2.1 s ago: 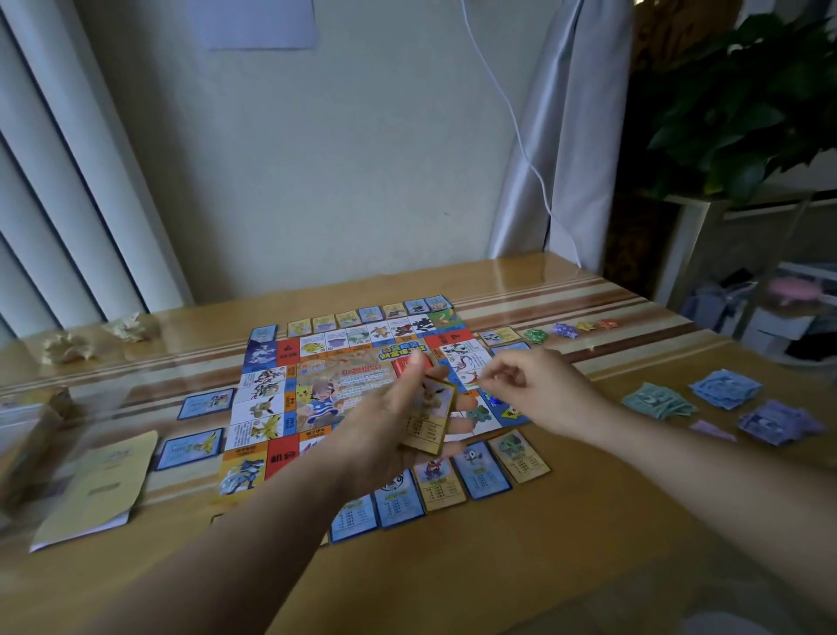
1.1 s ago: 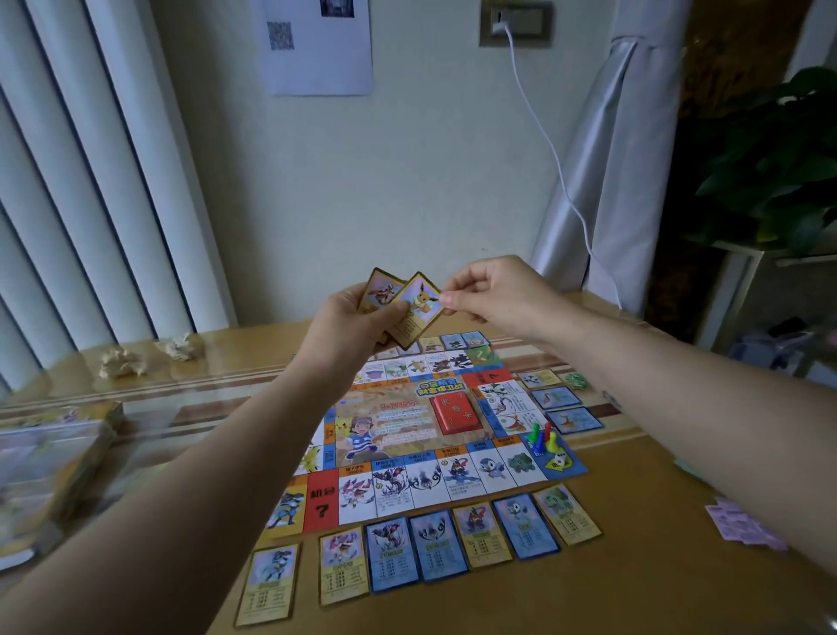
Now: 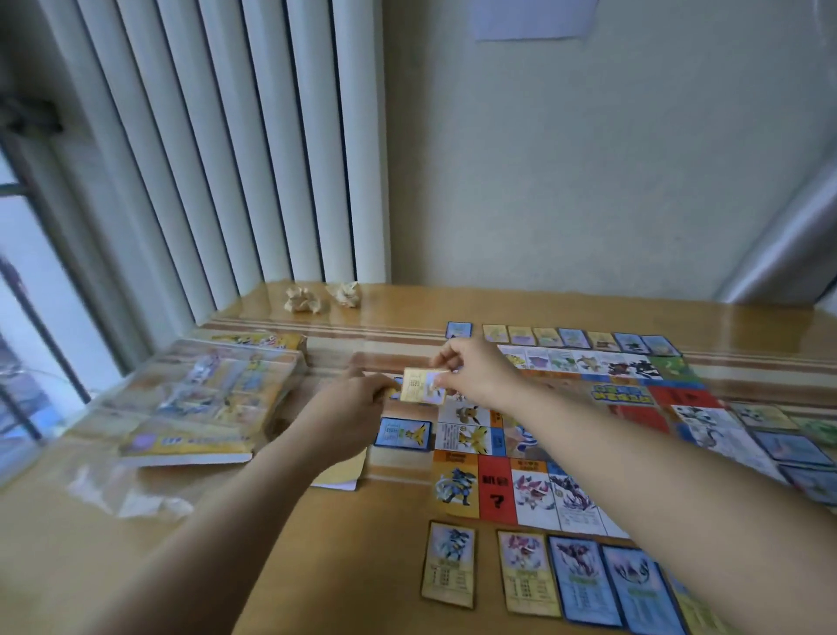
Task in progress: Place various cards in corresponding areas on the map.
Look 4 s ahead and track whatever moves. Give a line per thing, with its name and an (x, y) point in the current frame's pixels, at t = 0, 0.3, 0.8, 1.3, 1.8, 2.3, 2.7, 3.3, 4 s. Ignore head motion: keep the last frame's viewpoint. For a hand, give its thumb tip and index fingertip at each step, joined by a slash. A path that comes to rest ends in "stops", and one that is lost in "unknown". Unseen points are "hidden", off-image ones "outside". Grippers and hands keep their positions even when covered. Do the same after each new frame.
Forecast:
yellow Pikachu card: (424, 385) (410, 402) (410, 406) (402, 405) (401, 406) hidden hidden hidden hidden
yellow card with red creature: hidden hidden hidden hidden hidden (395, 369) (425, 365) (422, 345) (413, 364)
left hand: (380, 388)/(408, 377) (381, 435)/(414, 402) (384, 438)/(413, 417) (385, 442)/(413, 415) (384, 446)/(412, 421) (362, 302)/(437, 357) (384, 287)/(465, 360) (433, 401)/(426, 369) (438, 412)/(425, 376)
right hand: (433, 377)/(431, 367) (416, 394)/(417, 384) (432, 390)/(418, 389) (428, 411)/(406, 400) (426, 411)/(405, 397) (471, 307)/(449, 319) (426, 337)/(415, 317) (428, 339)/(433, 331) (417, 356)/(424, 350)

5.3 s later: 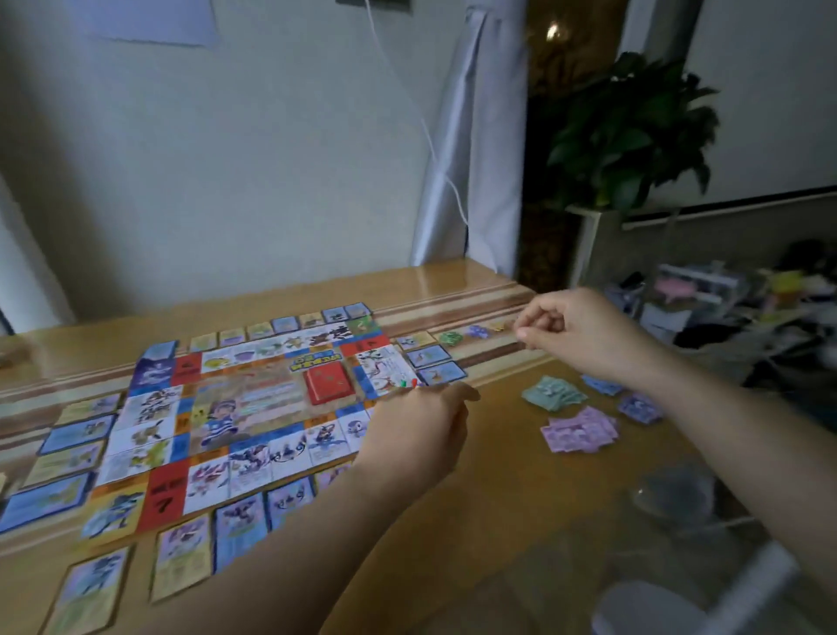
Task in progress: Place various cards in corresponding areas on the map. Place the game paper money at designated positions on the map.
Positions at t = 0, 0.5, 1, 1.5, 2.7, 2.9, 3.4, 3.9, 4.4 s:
stack of green play money: (553, 394) (553, 394) (553, 394) (559, 393) (562, 385) (565, 396) (565, 396) (520, 379) (519, 391)
left hand: (463, 397)/(482, 376) (540, 432)/(541, 419) (540, 434)/(546, 417) (541, 435)/(547, 417) (518, 416)/(532, 397) (518, 418)/(535, 400) (503, 412)/(522, 399) (491, 381)/(494, 343) (507, 399)/(510, 366)
right hand: (512, 332)/(510, 336) (565, 376)/(555, 360) (559, 399)/(521, 377) (556, 402)/(543, 377) (552, 392)/(549, 376) (559, 409)/(552, 386) (558, 409)/(549, 387) (518, 388)/(503, 370) (528, 394)/(508, 374)

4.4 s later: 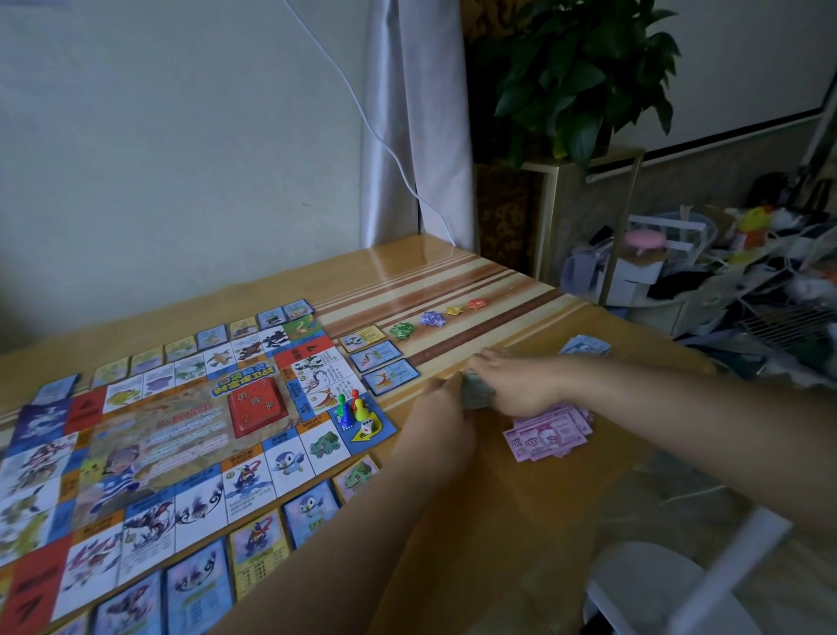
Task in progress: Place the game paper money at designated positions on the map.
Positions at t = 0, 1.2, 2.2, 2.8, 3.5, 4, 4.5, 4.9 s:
stack of green play money: (476, 390) outside (124, 542) (257, 356) (251, 368) (112, 373) outside outside
green play banknote: hidden hidden hidden (396, 316) (432, 347) stops
green play banknote: hidden hidden hidden hidden hidden hidden (184, 315) (202, 322)
left hand: (462, 402)/(464, 361) outside (168, 523)/(175, 456) (274, 353)/(287, 349) (273, 368)/(281, 362) (138, 361)/(150, 354) (15, 322)/(17, 310) outside
right hand: (488, 390)/(465, 368) outside (148, 515)/(196, 508) (397, 310)/(385, 308) (398, 321)/(394, 301) (147, 367)/(165, 376) (198, 302)/(194, 309) (128, 292)/(144, 299)

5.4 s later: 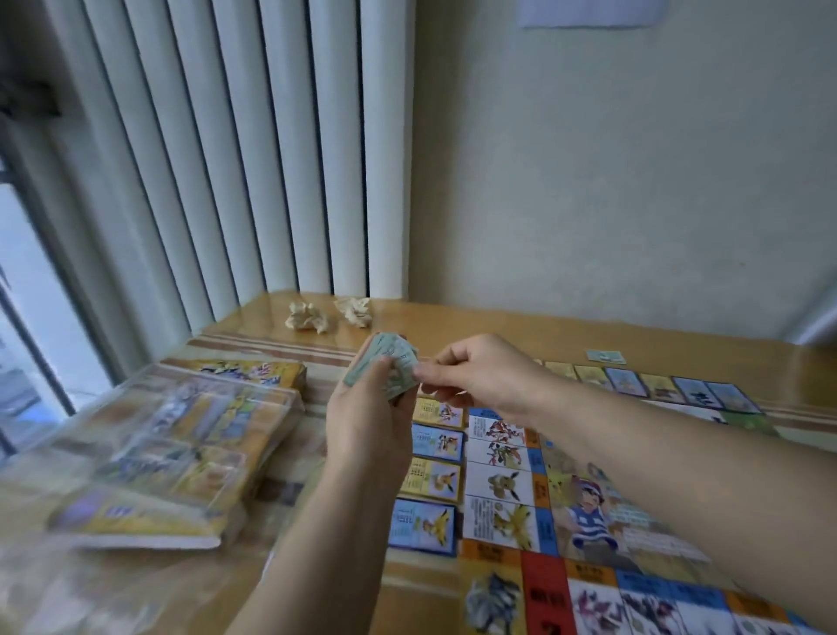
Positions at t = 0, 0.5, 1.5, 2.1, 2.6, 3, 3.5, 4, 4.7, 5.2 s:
stack of green play money: (385, 364) (278, 327) (509, 459) outside outside outside outside stops
green play banknote: hidden (387, 404) (384, 426) stops
left hand: (395, 354)/(394, 343) (291, 315)/(285, 305) (528, 455)/(554, 417) outside outside outside outside outside outside unknown
right hand: (409, 372)/(418, 383) (398, 387)/(389, 383) (525, 446)/(508, 397) outside outside outside outside outside outside outside

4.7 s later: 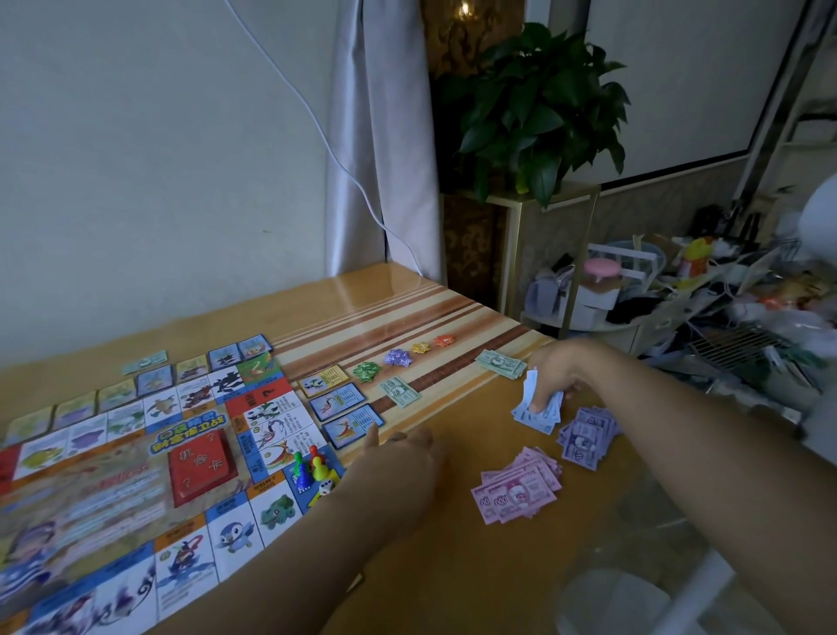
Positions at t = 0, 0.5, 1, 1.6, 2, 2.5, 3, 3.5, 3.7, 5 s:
stack of blue play money: (538, 403) (326, 417) (283, 450) (384, 453) (404, 459) (372, 470) outside outside outside (147, 474)
blue play banknote: hidden (546, 424) (546, 424) (540, 408) (548, 413) (509, 389) outside outside outside hidden
blue play banknote: hidden hidden hidden hidden hidden hidden hidden outside outside (392, 395)
left hand: (426, 466)/(442, 442) (355, 479)/(337, 358) (248, 411)/(251, 377) (353, 388)/(379, 386) (399, 394)/(415, 389) (373, 400)/(379, 394) (160, 543)/(171, 544) outside outside (181, 434)/(201, 415)
right hand: (532, 409)/(539, 393) (331, 394)/(328, 381) (284, 409)/(251, 440) (533, 424)/(549, 386) (532, 425)/(550, 397) (479, 390)/(495, 388) (140, 501)/(150, 519) outside outside (356, 350)/(368, 352)

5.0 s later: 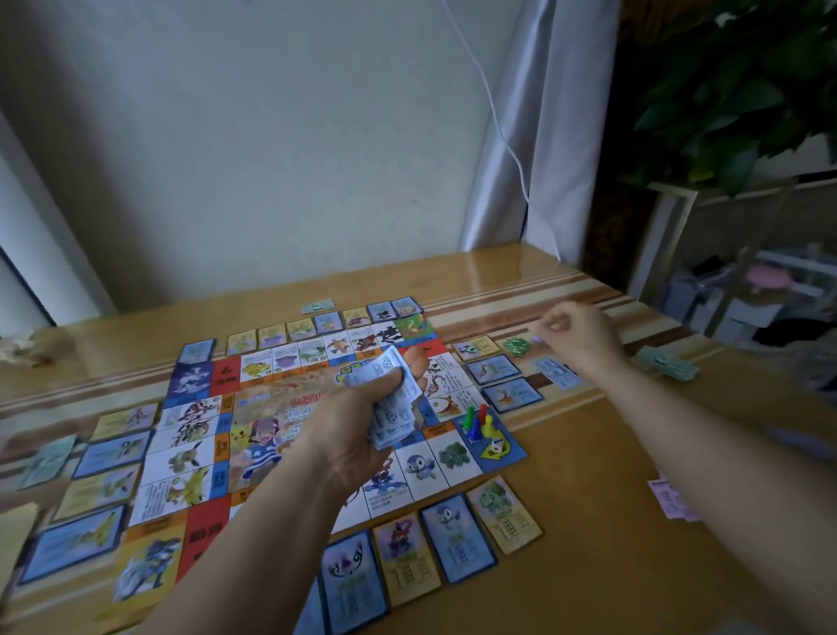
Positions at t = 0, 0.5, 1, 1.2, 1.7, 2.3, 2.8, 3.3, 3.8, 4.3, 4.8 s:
stack of blue play money: (388, 397) (270, 378) (174, 331) (153, 328) outside outside outside (343, 375) (589, 435) (691, 341) (681, 352)
blue play banknote: hidden (301, 335) (310, 299) (318, 308) stops
blue play banknote: hidden hidden hidden hidden outside (20, 463) outside outside hidden hidden hidden
left hand: (402, 370)/(415, 357) (290, 342)/(304, 347) (163, 312)/(168, 293) (155, 310)/(158, 284) outside/(4, 360) outside outside/(30, 347) (359, 339)/(394, 341) (581, 456)/(616, 410) (589, 440)/(587, 422) (607, 436)/(597, 417)
right hand: (527, 325)/(538, 328) (296, 325)/(301, 317) (324, 289)/(318, 293) (319, 300)/(324, 296) outside (33, 457)/(41, 434) outside (336, 428)/(334, 350) (590, 419)/(577, 404) (713, 339)/(703, 332) (697, 332)/(697, 334)

